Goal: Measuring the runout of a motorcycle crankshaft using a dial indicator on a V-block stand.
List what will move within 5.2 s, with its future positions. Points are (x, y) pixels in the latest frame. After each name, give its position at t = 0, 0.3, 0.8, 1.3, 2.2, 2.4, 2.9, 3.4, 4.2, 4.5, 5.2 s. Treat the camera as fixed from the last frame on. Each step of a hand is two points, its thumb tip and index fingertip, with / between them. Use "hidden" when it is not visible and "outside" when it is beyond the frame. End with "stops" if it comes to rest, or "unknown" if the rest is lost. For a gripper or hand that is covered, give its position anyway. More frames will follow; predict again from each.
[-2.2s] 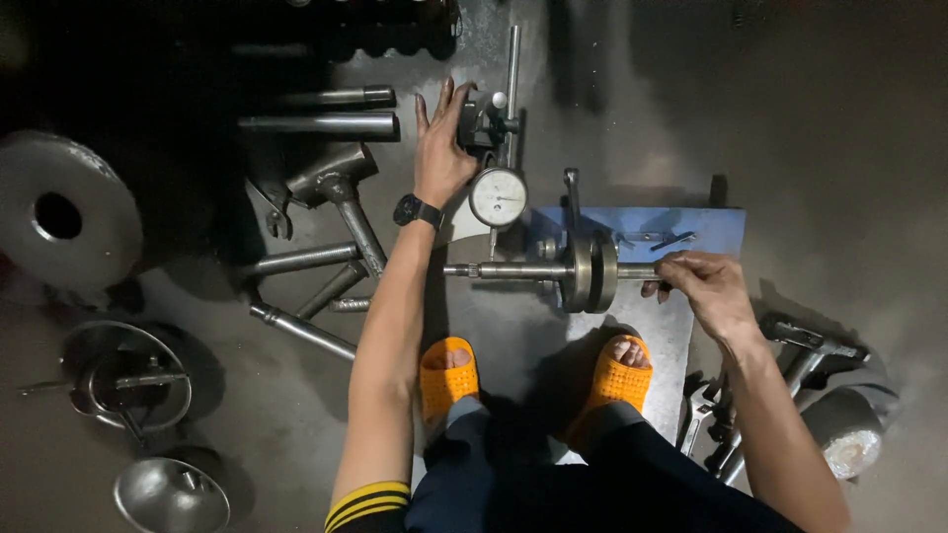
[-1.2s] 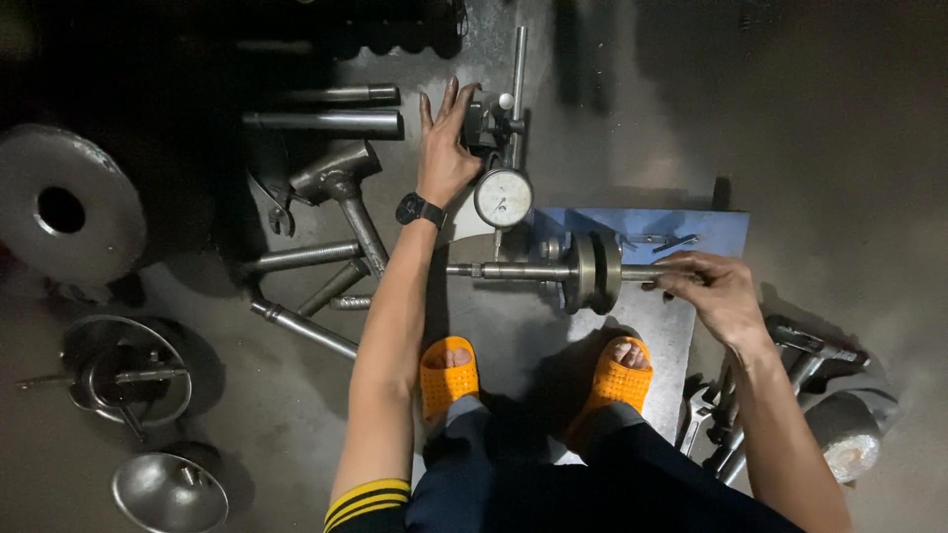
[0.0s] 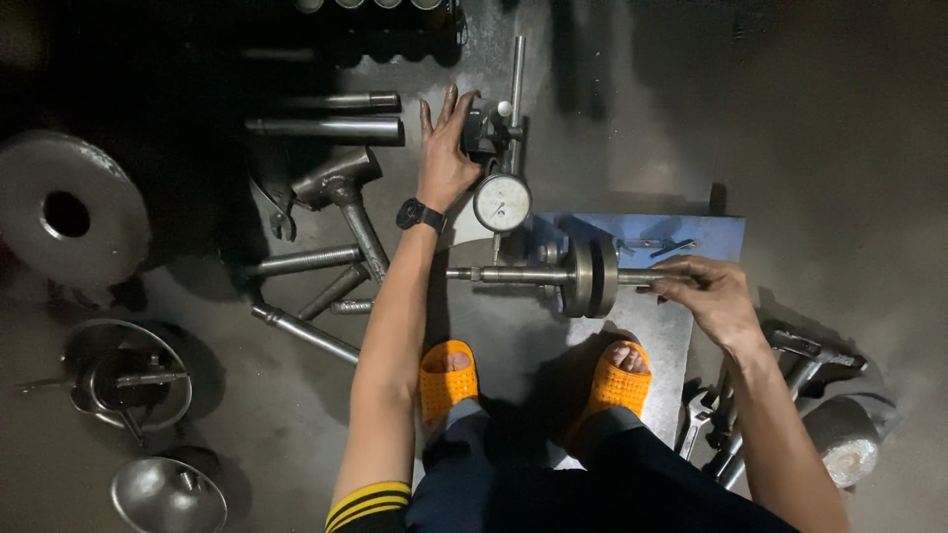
steel motorcycle crankshaft with connecting rod: (590, 277) (590, 276) (588, 277) (588, 276) (580, 270) (578, 268) (585, 299) (600, 336) (653, 456) (626, 342) (599, 295)
left hand: (471, 162)/(472, 93) (468, 163)/(474, 92) (473, 162)/(472, 93) (485, 150)/(479, 93) (477, 239)/(454, 211) (503, 335)/(498, 320) (505, 310)/(504, 302) (505, 295)/(582, 276) (673, 289)/(645, 312) (533, 351)/(521, 324) (530, 287)/(526, 294)
right hand: (659, 288)/(657, 278) (664, 271)/(650, 272) (657, 298)/(649, 262) (638, 310)/(649, 263) (545, 190)/(552, 211) (538, 201)/(545, 218) (647, 348)/(661, 327) (647, 330)/(625, 301) (688, 525)/(673, 496) (662, 418)/(661, 389) (616, 332)/(617, 315)

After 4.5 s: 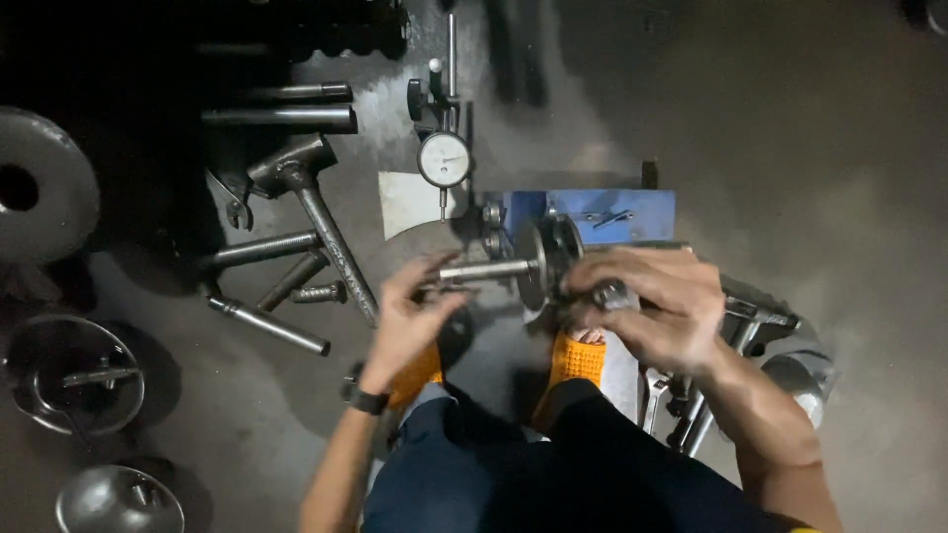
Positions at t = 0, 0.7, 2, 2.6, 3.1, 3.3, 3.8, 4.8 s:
steel motorcycle crankshaft with connecting rod: (551, 264) (529, 233) (532, 239) stops
dial indicator on magnetic stand: (443, 127) (443, 127) (456, 139) (465, 148) stops
left hand: (474, 292)/(462, 267) (473, 244)/(471, 253) (466, 132)/(426, 77) (434, 152)/(428, 80) stops
right hand: (580, 315)/(577, 288) (536, 245)/(536, 231) (624, 224)/(624, 248) (624, 216)/(622, 253) (624, 229)/(624, 246) (625, 237)/(623, 238) (640, 223)/(623, 235) (625, 242)/(626, 234)

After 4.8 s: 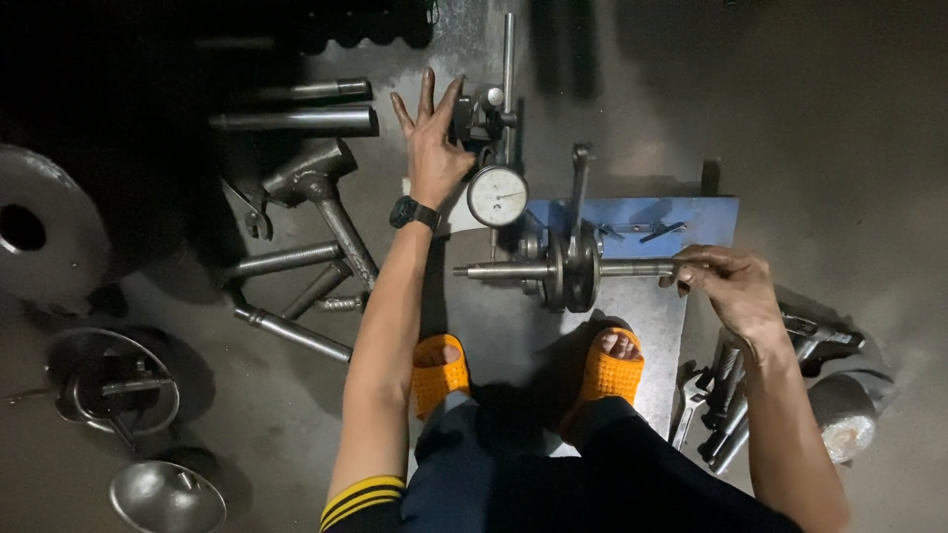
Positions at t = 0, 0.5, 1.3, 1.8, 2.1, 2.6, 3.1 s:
left hand: (465, 159)/(457, 78) (464, 160)/(458, 77) (471, 156)/(460, 77) (466, 159)/(460, 77) (464, 157)/(458, 77) (467, 188)/(428, 146) (481, 279)/(484, 273)
right hand: (677, 275)/(678, 263) (677, 284)/(680, 243) (678, 275)/(680, 263) (681, 269)/(676, 252) (690, 261)/(676, 279) (674, 280)/(679, 254) (673, 284)/(679, 261)

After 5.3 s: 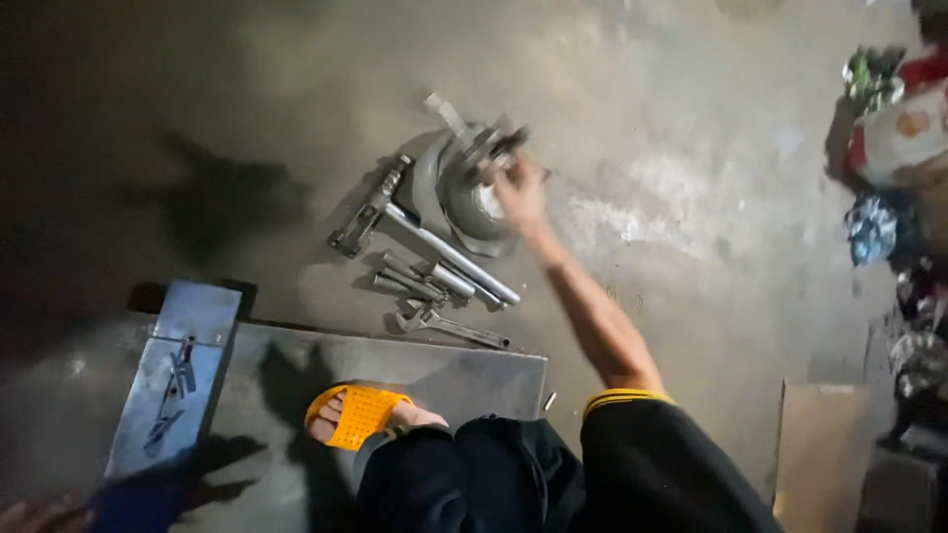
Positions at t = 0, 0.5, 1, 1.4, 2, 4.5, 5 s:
steel motorcycle crankshaft with connecting rod: (492, 151) (558, 163) (304, 349) outside outside outside outside
right hand: (493, 165)/(499, 151) (538, 170)/(566, 135) (353, 364)/(309, 286) outside outside outside outside

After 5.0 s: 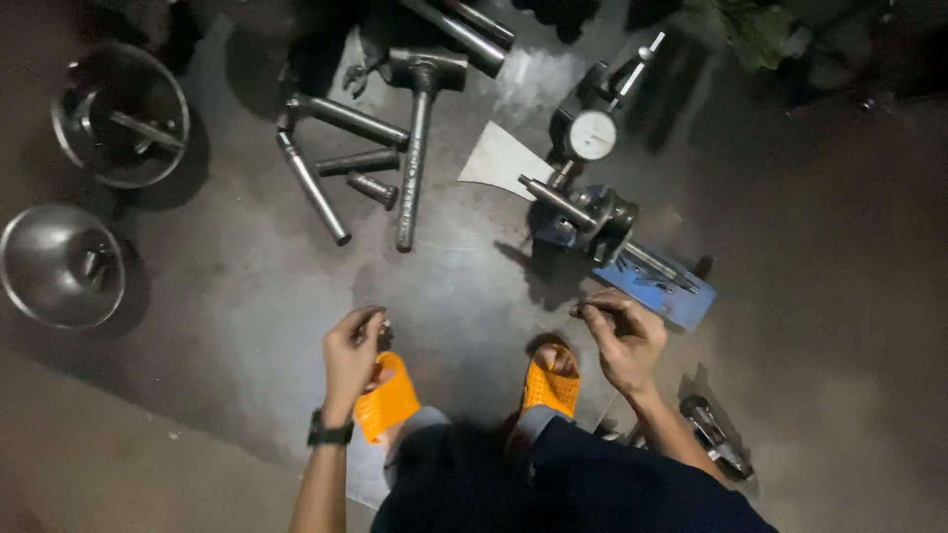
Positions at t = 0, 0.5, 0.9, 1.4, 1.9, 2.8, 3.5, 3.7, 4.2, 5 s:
left hand: (383, 318)/(385, 319) (390, 305)/(372, 291) (429, 303)/(422, 289) (394, 235)/(378, 221) (364, 286)/(350, 276) (493, 249)/(485, 250) (540, 275)/(541, 275) (527, 273)/(535, 273) stops
right hand: (585, 302)/(586, 305) (589, 303)/(587, 307) (577, 314)/(575, 312) (539, 318)/(535, 314) (532, 322)/(528, 320) (632, 312)/(625, 308) (678, 275)/(671, 290) (668, 289)/(665, 287) (665, 288)/(676, 273) (668, 291)/(663, 293)

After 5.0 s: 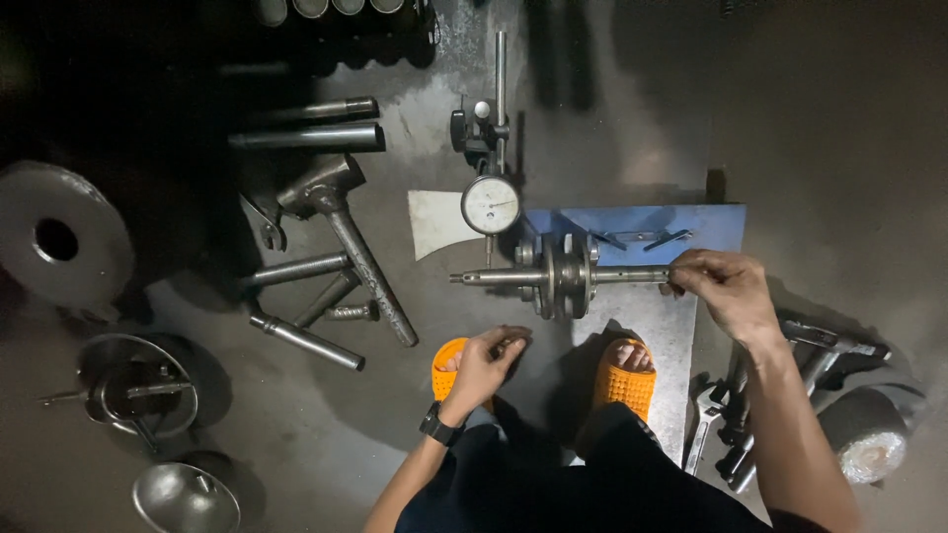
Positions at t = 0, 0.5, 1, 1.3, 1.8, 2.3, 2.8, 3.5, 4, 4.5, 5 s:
left hand: (523, 343)/(532, 332) (525, 343)/(533, 333) (501, 317)/(507, 315) (468, 179)/(440, 120) (482, 159)/(457, 90) (470, 162)/(459, 94) (469, 164)/(458, 95) (478, 161)/(458, 95) (467, 168)/(459, 95) (475, 258)/(457, 228) (487, 339)/(486, 328)
right hand: (676, 276)/(673, 280) (681, 273)/(674, 277) (669, 297)/(672, 254) (687, 267)/(668, 271) (680, 270)/(674, 279) (681, 272)/(678, 288) (672, 291)/(675, 263) (673, 290)/(674, 267) (675, 282)/(676, 271) (679, 270)/(677, 275) (665, 292)/(673, 263)

